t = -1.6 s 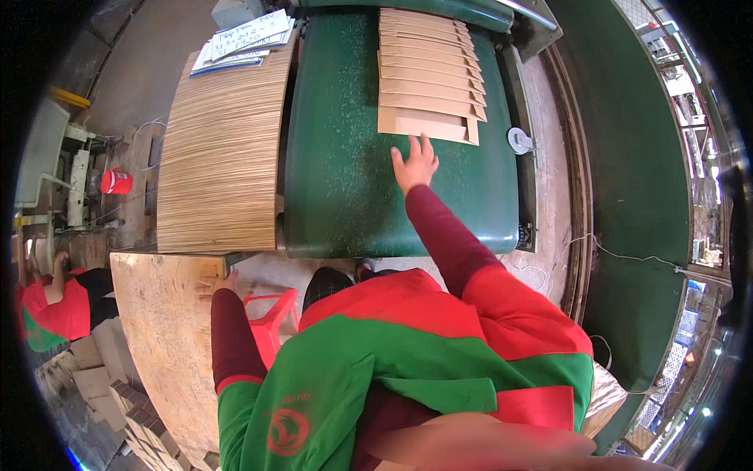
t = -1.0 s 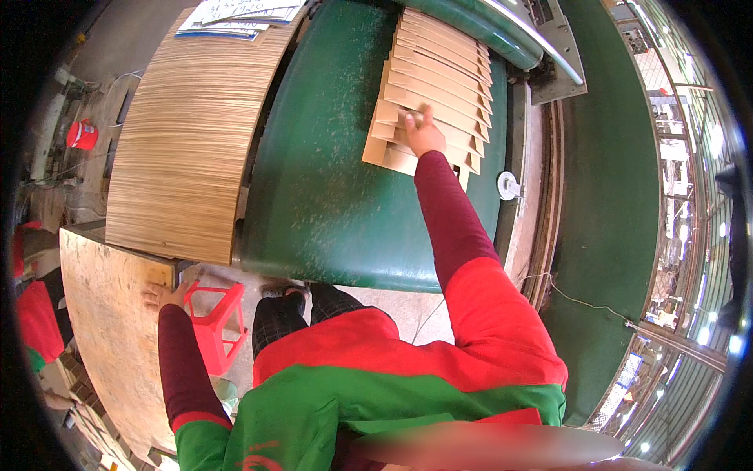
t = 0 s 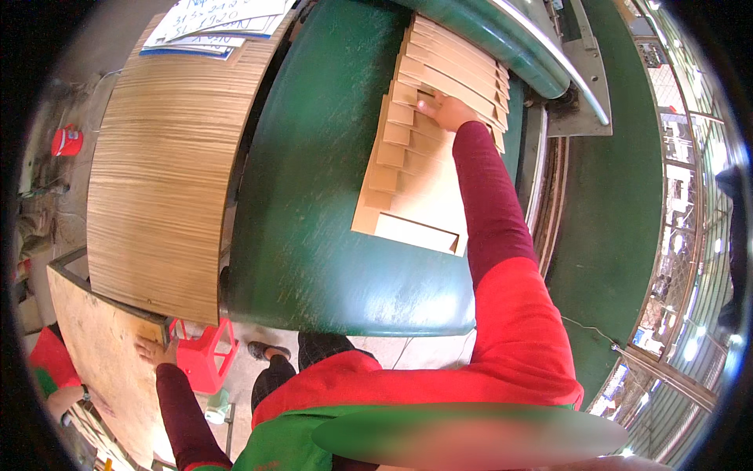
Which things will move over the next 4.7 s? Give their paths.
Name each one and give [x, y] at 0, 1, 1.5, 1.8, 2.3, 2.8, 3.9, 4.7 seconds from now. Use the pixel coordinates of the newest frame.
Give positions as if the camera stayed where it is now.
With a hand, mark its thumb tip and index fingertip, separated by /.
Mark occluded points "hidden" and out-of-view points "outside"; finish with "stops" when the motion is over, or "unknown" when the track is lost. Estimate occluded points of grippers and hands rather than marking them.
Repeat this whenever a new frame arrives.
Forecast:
bundle of folded brown cardboard box lids: [421, 172] [381, 219] [335, 346] [393, 239] [380, 229] [343, 289] [105, 401] [103, 396]
left hand: [173, 339]/[135, 333] [313, 365]/[315, 360] [306, 384]/[314, 362] [380, 255]/[370, 236] [391, 194]/[411, 198] [181, 349]/[181, 333] [170, 439]/[162, 444] [187, 300]/[146, 285]
right hand: [420, 103]/[438, 92] [397, 139]/[422, 125] [345, 245]/[388, 199] [414, 165]/[451, 133] [416, 231]/[445, 157] [384, 266]/[405, 222] [144, 420]/[125, 423] [370, 308]/[377, 294]

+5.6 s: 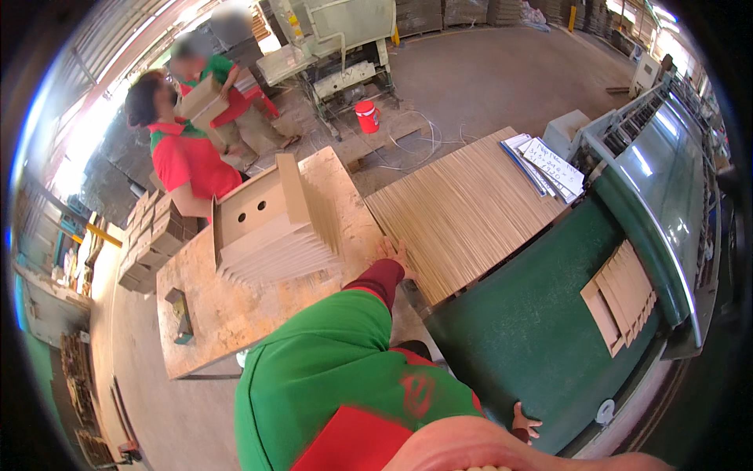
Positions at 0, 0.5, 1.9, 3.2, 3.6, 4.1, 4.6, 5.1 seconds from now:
bundle of folded brown cardboard box lids: [620, 297] [620, 297] [620, 297] [605, 297] [601, 302] [577, 305] [513, 352] [570, 322]
left hand: [417, 280]/[401, 241] [407, 277]/[394, 241] [384, 277]/[378, 240] [365, 289]/[364, 248] [366, 288]/[367, 248] [434, 379]/[430, 373] [443, 392]/[451, 389] [589, 329]/[586, 335]
right hand: [519, 404]/[542, 424] [507, 402]/[535, 424] [573, 314]/[596, 312] [628, 271]/[633, 273] [626, 272]/[635, 268] [587, 292]/[607, 293] [535, 326]/[564, 326] [603, 307]/[609, 304]

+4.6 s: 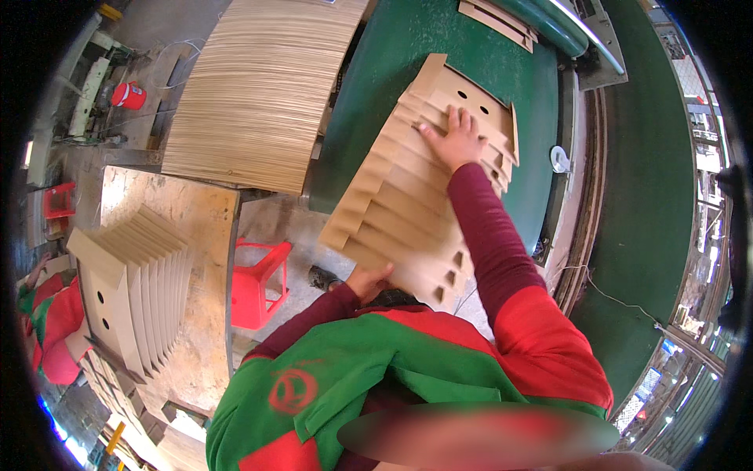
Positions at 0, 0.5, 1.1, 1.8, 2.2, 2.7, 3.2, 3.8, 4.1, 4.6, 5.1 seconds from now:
bundle of folded brown cardboard box lids: [132, 292] [132, 292] [132, 292] [132, 292] [132, 292] [132, 292] [171, 314] [166, 294] [141, 278] [80, 248] hidden
bundle of folded brown cardboard box lids: [421, 183] [460, 103] [467, 126] [186, 251] [65, 319] [101, 296] [109, 286] [113, 280] [94, 260] [42, 257] hidden
left hand: [390, 260]/[395, 248] [487, 94]/[487, 101] [487, 123]/[480, 133] [143, 387]/[141, 380] [136, 331]/[140, 326] [159, 311]/[160, 305] [178, 339]/[179, 335] [238, 342]/[236, 338] [251, 299]/[249, 295] [277, 158]/[248, 152] [311, 172]/[257, 144]
right hand: [424, 126]/[456, 105] [488, 65]/[493, 59] [490, 133]/[502, 81] [330, 192]/[293, 166] [89, 354]/[85, 320] [117, 310]/[126, 285] [132, 301]/[150, 267] [126, 295]/[151, 266] [125, 277]/[154, 239] [548, 211]/[551, 219] [491, 210]/[525, 221]

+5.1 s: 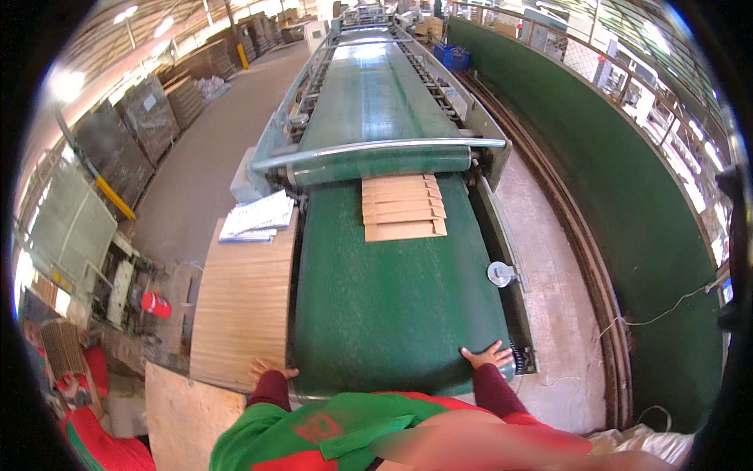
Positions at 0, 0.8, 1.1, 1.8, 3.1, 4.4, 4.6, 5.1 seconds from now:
right hand: [462, 353]/[503, 342] [467, 363]/[510, 352] [471, 367]/[511, 356] [377, 218]/[386, 220] [386, 221]/[386, 226] [381, 235]/[388, 237] [380, 240]/[387, 242] [392, 246]/[391, 247]

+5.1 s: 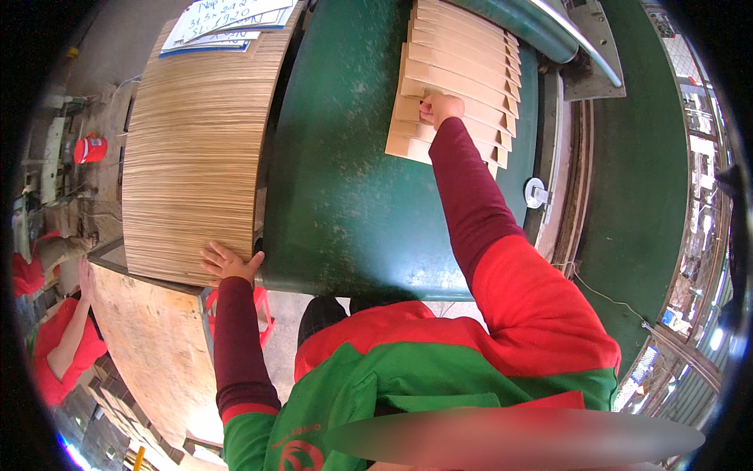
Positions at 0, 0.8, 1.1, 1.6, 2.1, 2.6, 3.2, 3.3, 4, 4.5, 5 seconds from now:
bundle of folded brown cardboard box lids: [455, 92] [455, 92] [455, 92] [455, 92] [455, 92] [453, 120] [446, 139] [434, 159] [416, 250] [447, 188] [442, 197]
left hand: [261, 256]/[210, 241] [260, 251]/[209, 236] [258, 248]/[208, 235] [254, 247]/[204, 233] [350, 238]/[345, 223] [423, 194]/[416, 194] [430, 211]/[437, 202] [411, 229]/[421, 220] [385, 258]/[401, 242] [419, 143]/[429, 150] [408, 158]/[412, 164]
right hand: [429, 97]/[427, 98] [417, 111]/[422, 111] [459, 134]/[463, 132] [441, 150]/[463, 129] [458, 104]/[473, 99] [458, 70]/[464, 73] [449, 83]/[462, 67] [439, 100]/[455, 81] [426, 158]/[464, 116] [448, 151]/[468, 133] [430, 184]/[461, 130]

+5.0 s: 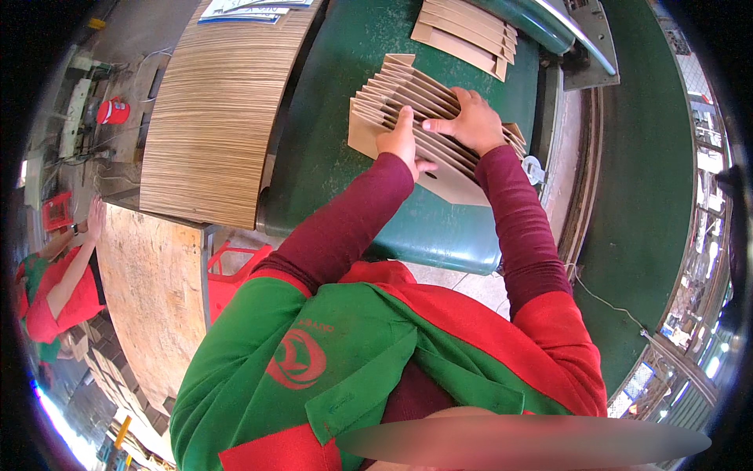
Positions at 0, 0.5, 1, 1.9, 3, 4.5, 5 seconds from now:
bundle of folded brown cardboard box lids: [429, 127] [421, 144] [425, 169] [426, 195] [187, 252] [142, 334] [139, 331]
left hand: [405, 107]/[411, 120] [413, 112]/[424, 121] [378, 114]/[356, 105] [336, 151]/[335, 149] [193, 223]/[233, 196] [147, 378]/[145, 356] [135, 374]/[132, 351]
right hand: [424, 131]/[455, 92] [436, 169]/[454, 109] [418, 165]/[450, 112] [416, 187]/[430, 146] [287, 210]/[242, 161] [134, 269]/[154, 263] [125, 244]/[138, 248]

